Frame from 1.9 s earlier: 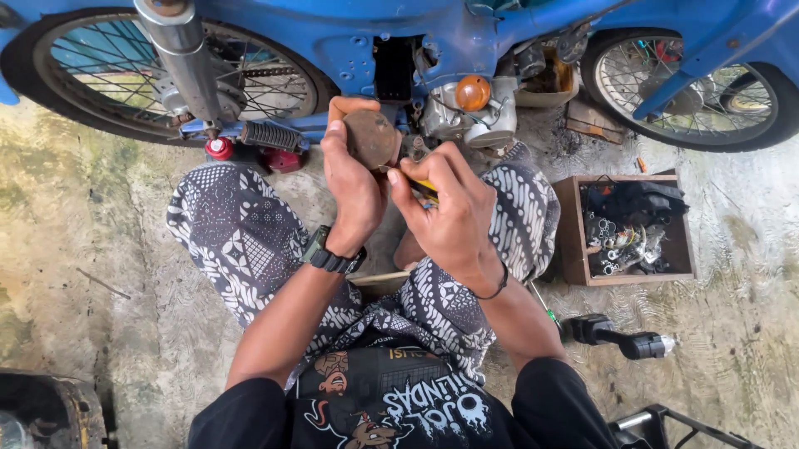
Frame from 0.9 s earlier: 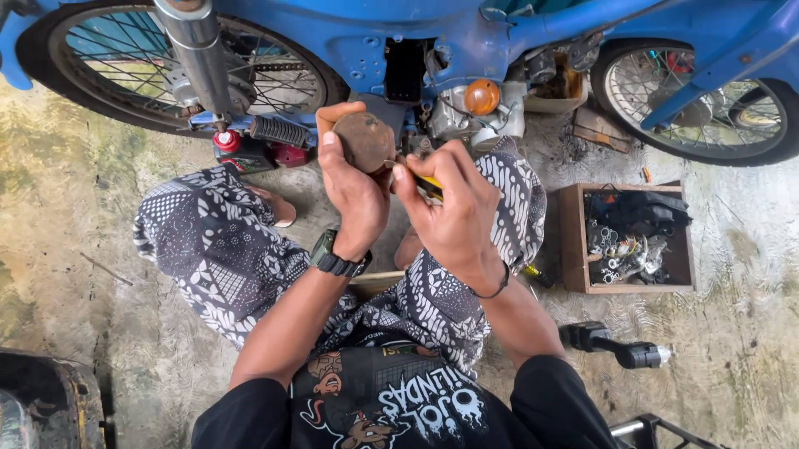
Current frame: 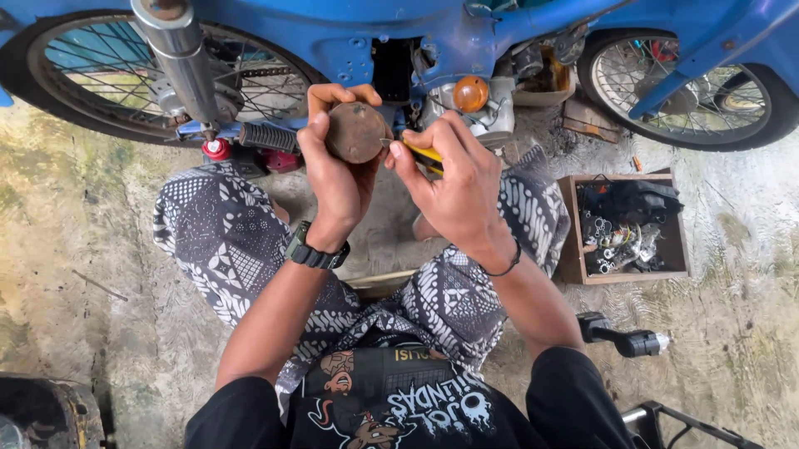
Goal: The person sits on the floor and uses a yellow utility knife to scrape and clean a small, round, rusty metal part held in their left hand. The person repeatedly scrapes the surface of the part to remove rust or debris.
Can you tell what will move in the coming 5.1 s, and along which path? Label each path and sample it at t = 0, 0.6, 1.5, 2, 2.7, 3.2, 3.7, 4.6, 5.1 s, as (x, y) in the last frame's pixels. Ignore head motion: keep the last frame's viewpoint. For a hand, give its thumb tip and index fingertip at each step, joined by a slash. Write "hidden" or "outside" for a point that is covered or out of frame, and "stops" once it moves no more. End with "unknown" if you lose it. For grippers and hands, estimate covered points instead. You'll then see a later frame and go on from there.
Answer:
round rusty metal part: (357, 132) (364, 72) (354, 69) (347, 82) (338, 73) (340, 76) (341, 83) (335, 77) (332, 76)
yellow utility knife: (426, 156) (423, 120) (408, 107) (403, 108) (395, 108) (401, 105) (395, 119) (394, 116) (389, 117)
left hand: (328, 116)/(350, 107) (335, 43)/(354, 45) (321, 46)/(349, 49) (314, 57)/(339, 56) (308, 47)/(335, 49) (312, 48)/(337, 52) (312, 57)/(337, 59) (306, 53)/(331, 56) (301, 48)/(328, 55)
right hand: (397, 142)/(418, 152) (393, 102)/(422, 113) (382, 92)/(402, 100) (375, 94)/(390, 100) (367, 93)/(384, 100) (375, 90)/(391, 100) (371, 104)/(386, 113) (365, 99)/(386, 108) (362, 102)/(385, 112)

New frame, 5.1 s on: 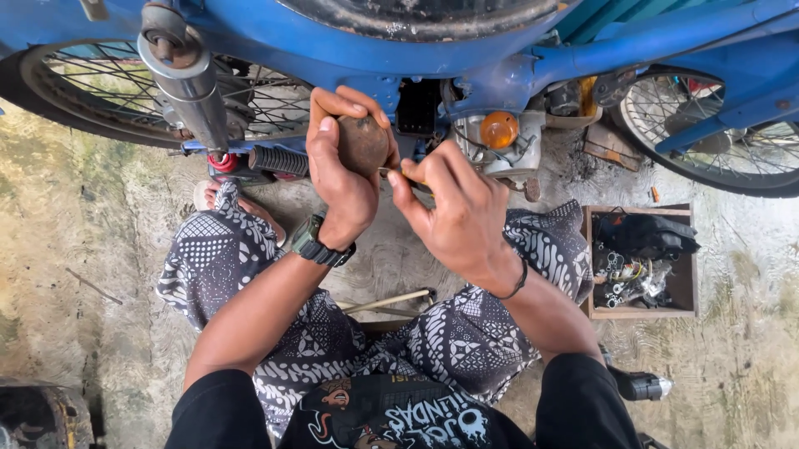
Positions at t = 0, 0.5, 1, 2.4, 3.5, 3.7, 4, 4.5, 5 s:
round rusty metal part: (362, 146) (362, 148) (361, 150) (353, 149) (411, 141) (413, 140) (417, 143) (405, 148) (404, 149)
yellow utility knife: (421, 188) (423, 189) (425, 183) (414, 189) (462, 189) (478, 190) (469, 192) (451, 198) (456, 191)
left hand: (331, 117)/(359, 121) (330, 119)/(358, 123) (331, 121)/(358, 124) (321, 122)/(351, 125) (384, 111)/(408, 117) (387, 110)/(413, 115) (390, 114)/(415, 120) (374, 116)/(402, 120) (380, 118)/(404, 125)
right hand: (393, 171)/(416, 179) (393, 169)/(418, 178) (399, 163)/(415, 171) (384, 173)/(410, 183) (441, 167)/(457, 177) (452, 169)/(471, 177) (442, 171)/(464, 181) (423, 183)/(439, 187) (429, 175)/(452, 184)

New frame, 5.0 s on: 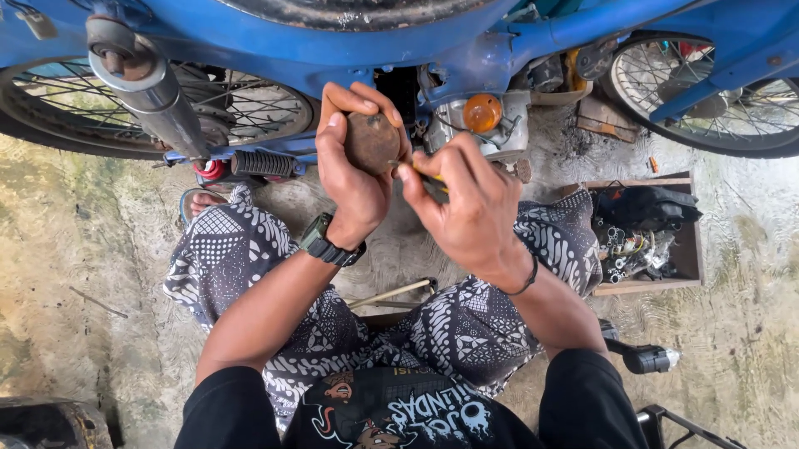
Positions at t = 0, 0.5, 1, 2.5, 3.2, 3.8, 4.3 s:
round rusty metal part: (372, 142) (370, 144) (369, 145) (364, 152) (357, 179) (362, 178) (363, 180)
yellow utility knife: (432, 181) (439, 174) (427, 189) (426, 186) (405, 210) (403, 209) (400, 203)
left hand: (343, 113)/(370, 118) (339, 115)/(367, 120) (338, 118)/(365, 120) (331, 118)/(361, 123) (327, 151)/(351, 156) (333, 152)/(360, 158) (335, 156)/(366, 159)
right hand: (402, 166)/(427, 174) (409, 155)/(432, 165) (396, 170)/(424, 180) (399, 173)/(418, 178) (380, 201)/(394, 201) (378, 197)/(398, 200) (374, 194)/(396, 196)

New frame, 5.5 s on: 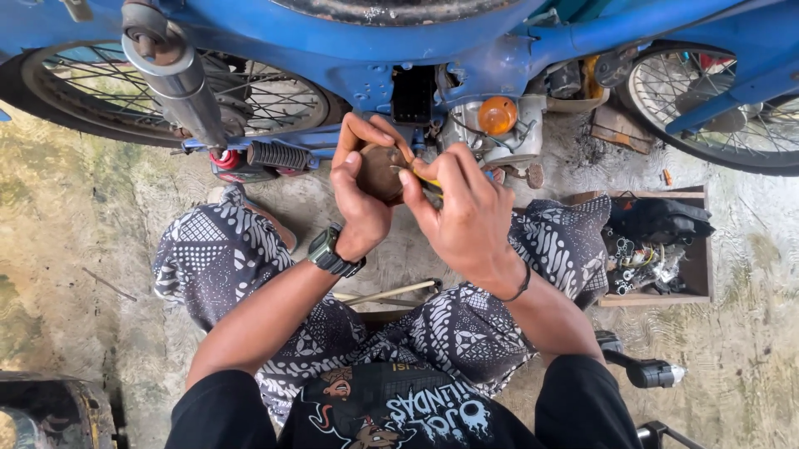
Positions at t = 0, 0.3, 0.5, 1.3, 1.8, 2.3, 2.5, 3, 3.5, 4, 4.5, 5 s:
round rusty metal part: (381, 172) (377, 169) (370, 163) (362, 157) (367, 158) (368, 161) (365, 166) (365, 166) (362, 166) (357, 164) (355, 164) (363, 168)
yellow utility knife: (428, 182) (417, 190) (413, 185) (405, 186) (410, 192) (412, 189) (403, 195) (403, 191) (407, 189) (404, 194) (408, 192) (412, 186)
left hand: (354, 149)/(386, 144) (351, 149)/(384, 143) (344, 145)/(378, 138) (334, 134)/(366, 131) (339, 135)/(371, 131) (340, 141)/(372, 136) (339, 145)/(371, 141) (342, 144)/(374, 140) (338, 145)/(367, 139) (331, 147)/(361, 138) (326, 147)/(356, 139) (336, 150)/(367, 140)
right hand: (403, 174)/(423, 179) (386, 184)/(411, 186) (383, 174)/(404, 176) (375, 179)/(395, 178) (378, 182)/(399, 181) (379, 177)/(404, 178) (374, 184)/(394, 184) (371, 180)/(394, 181) (373, 180)/(397, 180) (375, 181)/(398, 185) (377, 181)/(400, 185) (384, 175)/(407, 179)

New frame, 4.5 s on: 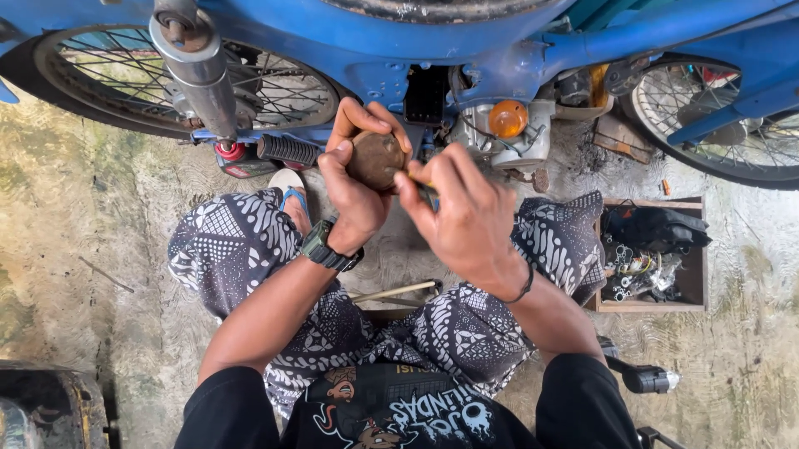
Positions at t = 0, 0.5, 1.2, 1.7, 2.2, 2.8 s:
left hand: (349, 141)/(377, 135) (359, 144)/(389, 136) (366, 143)/(393, 139) (372, 145)/(401, 140) (368, 142)/(399, 138) (364, 144)/(389, 140)

